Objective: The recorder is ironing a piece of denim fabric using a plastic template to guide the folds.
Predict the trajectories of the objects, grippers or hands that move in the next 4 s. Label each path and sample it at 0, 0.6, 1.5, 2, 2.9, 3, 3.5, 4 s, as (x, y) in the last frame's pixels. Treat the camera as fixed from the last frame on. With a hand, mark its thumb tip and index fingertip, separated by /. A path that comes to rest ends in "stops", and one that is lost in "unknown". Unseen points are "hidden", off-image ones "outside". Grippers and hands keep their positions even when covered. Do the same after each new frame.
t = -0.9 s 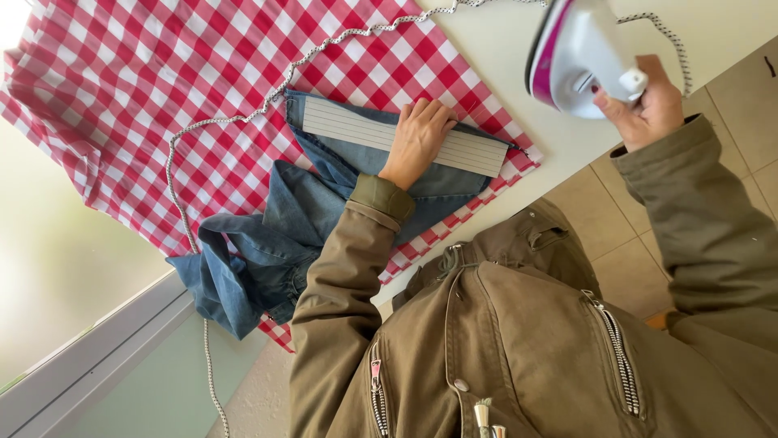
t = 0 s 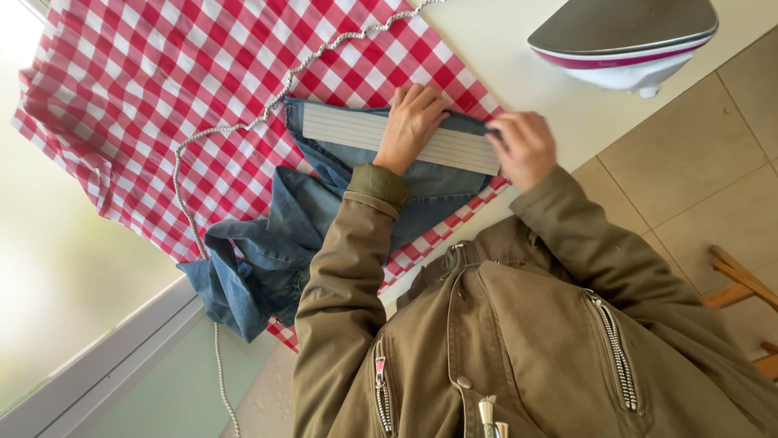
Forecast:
white and magenta steam iron: (625, 44) (625, 44) (627, 44) (586, 111) (559, 117) (556, 115) (549, 112) (542, 106)
left hand: (447, 119)/(448, 106) (437, 130)/(447, 112) (444, 126)/(464, 105) (450, 130)/(465, 112) (442, 126)/(454, 108) (442, 125)/(455, 107) (432, 124)/(445, 106) (415, 119)/(424, 104)
right hand: (493, 137)/(500, 126) (478, 124)/(465, 115) (600, 82)/(642, 54) (573, 135)/(594, 104) (546, 144)/(570, 117) (544, 144)/(567, 115) (538, 138)/(559, 108) (531, 134)/(552, 105)

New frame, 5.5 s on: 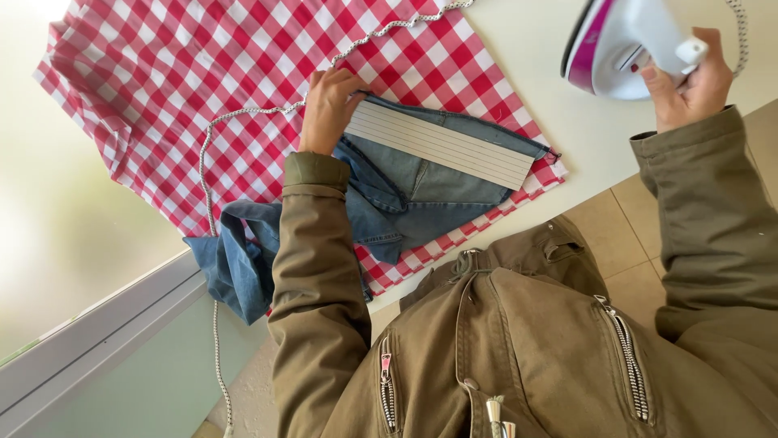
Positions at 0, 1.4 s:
white and magenta steam iron: (627, 46) (678, 45)
left hand: (368, 96)/(368, 89) (413, 152)/(432, 123)
right hand: (641, 73)/(669, 50) (573, 160)/(582, 149)

